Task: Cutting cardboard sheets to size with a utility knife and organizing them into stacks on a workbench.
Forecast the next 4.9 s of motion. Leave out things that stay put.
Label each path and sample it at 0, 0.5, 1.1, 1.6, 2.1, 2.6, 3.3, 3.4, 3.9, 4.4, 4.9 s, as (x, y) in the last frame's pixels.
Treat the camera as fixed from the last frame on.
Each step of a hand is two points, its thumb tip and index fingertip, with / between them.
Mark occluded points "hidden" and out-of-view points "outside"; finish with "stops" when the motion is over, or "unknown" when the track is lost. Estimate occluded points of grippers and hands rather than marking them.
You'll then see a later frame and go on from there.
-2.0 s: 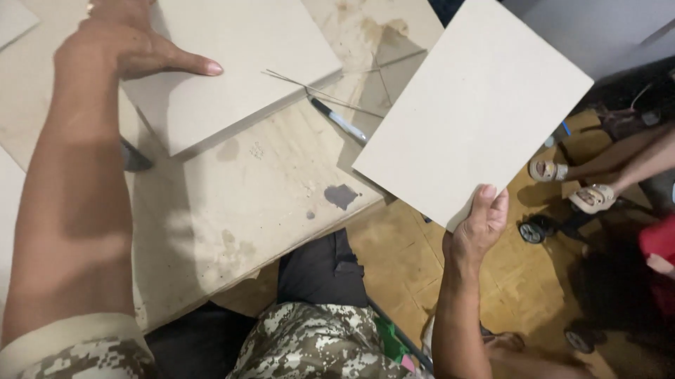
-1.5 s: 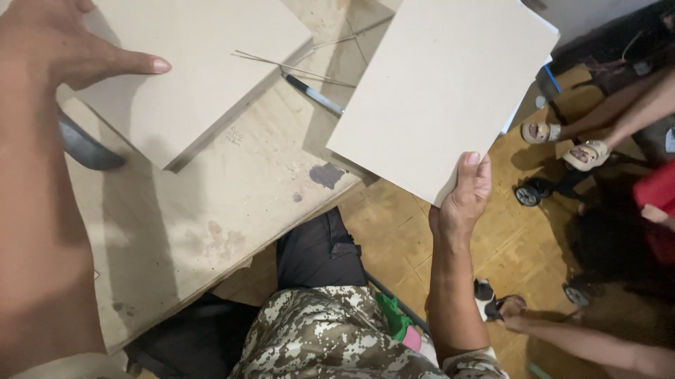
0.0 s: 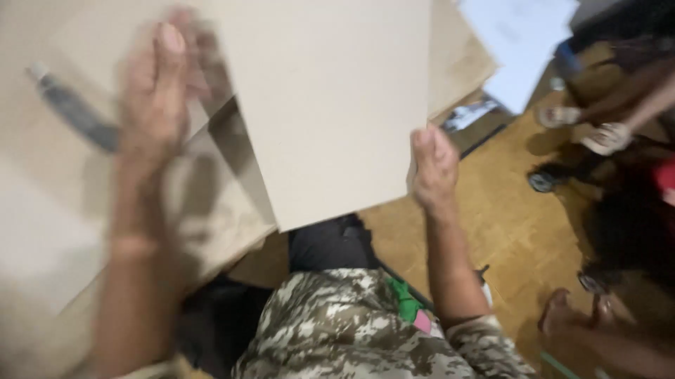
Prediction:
thin bundle of cardboard sheets: (332, 95) (219, 163) (172, 141) (210, 174) (185, 143) (172, 233) (265, 205) (318, 126) outside (375, 3) outside
left hand: (168, 48)/(168, 14) (97, 151)/(90, 113) (51, 171)/(71, 139) (78, 217)/(90, 182) (122, 261)/(120, 253) (132, 306)/(117, 280) (160, 200)/(162, 184) (117, 92)/(118, 76) (171, 55)/(113, 34) (179, 69)/(106, 27) (188, 72)/(119, 25)
right hand: (423, 136)/(411, 144) (336, 143)/(364, 168) (305, 147)/(335, 170) (341, 163)/(339, 170) (294, 185)/(313, 177) (278, 205)/(293, 204) (335, 203)/(361, 203) (372, 151)/(393, 160) (354, 69)/(348, 63) (402, 62)/(422, 65) outside

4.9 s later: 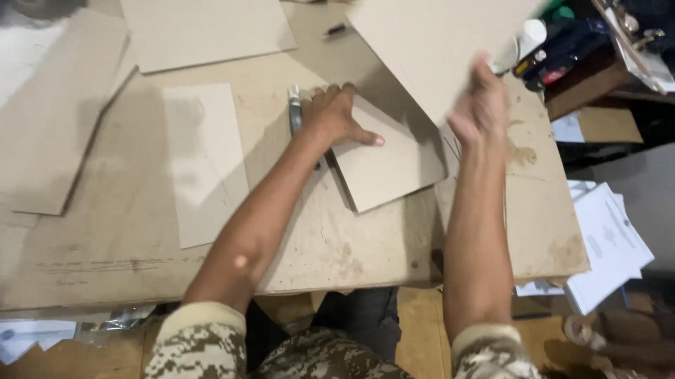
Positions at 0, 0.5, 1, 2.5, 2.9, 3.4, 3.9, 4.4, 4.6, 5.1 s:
thin bundle of cardboard sheets: (443, 32) (433, 159) (443, 155) (442, 150) (379, 192) (364, 193) (358, 213) (359, 205) (371, 192) (389, 192)
left hand: (381, 145)/(353, 93) (367, 127)/(352, 96) (366, 119)/(353, 106) (322, 217)/(312, 185) (302, 234)/(281, 194) (318, 224)/(290, 185) (309, 223)/(295, 198) (304, 222)/(286, 176) (309, 229)/(297, 198) (303, 233)/(287, 210)
right hand: (478, 58)/(468, 56) (466, 205)/(448, 194) (473, 200)/(463, 193) (430, 223)/(441, 208) (398, 235)/(407, 203) (452, 211)/(433, 197) (551, 166)/(561, 161) (426, 208)/(434, 188) (425, 212)/(424, 213) (424, 210)/(425, 210)

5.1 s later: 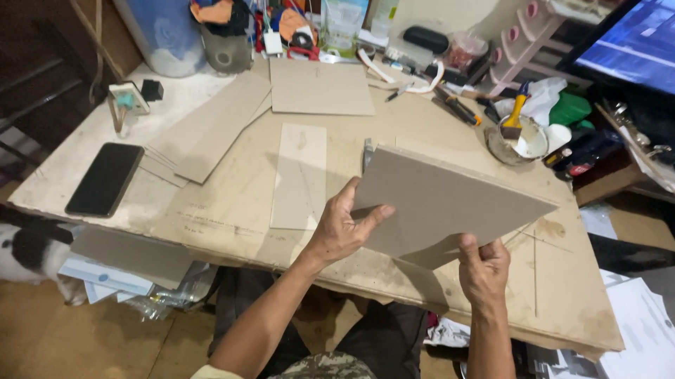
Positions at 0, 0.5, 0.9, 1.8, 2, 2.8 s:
thin bundle of cardboard sheets: (443, 205) (436, 200) (438, 202) (412, 209) (410, 204) (370, 206)
left hand: (383, 209)/(372, 195) (385, 216)/(366, 183) (384, 218)/(372, 185) (379, 216)/(365, 184) (372, 213)/(351, 176) (313, 226)/(293, 185)
right hand: (466, 237)/(467, 238) (448, 241)/(471, 264) (449, 242)/(473, 266) (439, 249)/(440, 255) (438, 243)/(439, 250) (401, 286)/(399, 274)

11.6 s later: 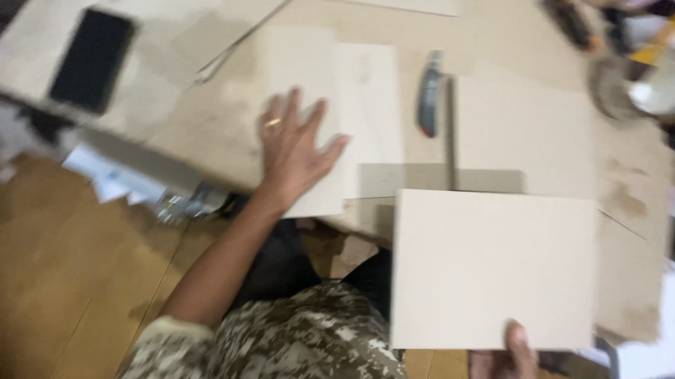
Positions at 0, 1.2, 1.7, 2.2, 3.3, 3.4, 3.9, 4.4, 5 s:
thin bundle of cardboard sheets: (494, 271) outside hidden hidden (298, 135) (297, 137) (307, 174) (381, 206) (640, 197)
thick stack of cardboard sheets: (524, 137) (554, 143) (575, 110) (568, 102) stops
long cardboard strip: (304, 121) (311, 59) stops
left hand: (344, 139)/(323, 104) (467, 179)/(478, 115) (476, 116)/(482, 90) (393, 163)/(383, 137) (239, 142)/(236, 109) (240, 145)/(235, 111) (235, 193)/(225, 148) (284, 234)/(275, 192) (544, 203)/(544, 148)
right hand: (515, 328)/(524, 293) outside unknown

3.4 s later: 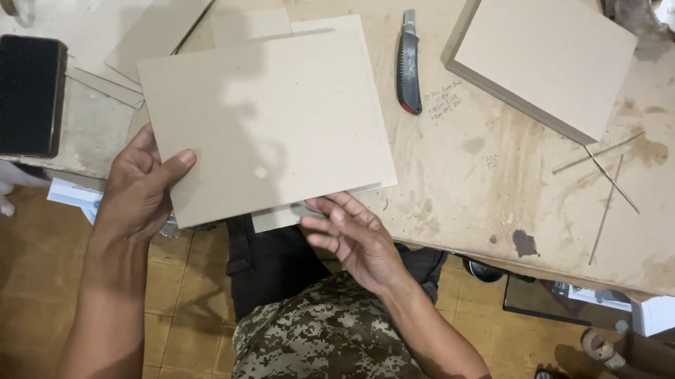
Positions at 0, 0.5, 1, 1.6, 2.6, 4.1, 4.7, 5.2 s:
thin bundle of cardboard sheets: (264, 128) (283, 168) (364, 191) (652, 145) (573, 138) (265, 133) stops
grey utility knife: (408, 65) (408, 65) (408, 65) (408, 65) (408, 65) (344, 63) (333, 75) (336, 201)
orange and black pliers: outside outside outside outside outside outside outside (430, 210)
left hand: (192, 155)/(184, 115) (195, 210)/(181, 159) (258, 244)/(243, 198) (533, 175)/(531, 105) (504, 146)/(493, 81) (340, 37)/(354, 56) (326, 61)/(325, 94) (323, 226)/(349, 186)
right hand: (333, 216)/(325, 203) (374, 212)/(371, 194) (439, 244)/(433, 246) (615, 223)/(604, 227) (514, 216)/(511, 225) outside outside (417, 234)/(419, 198)

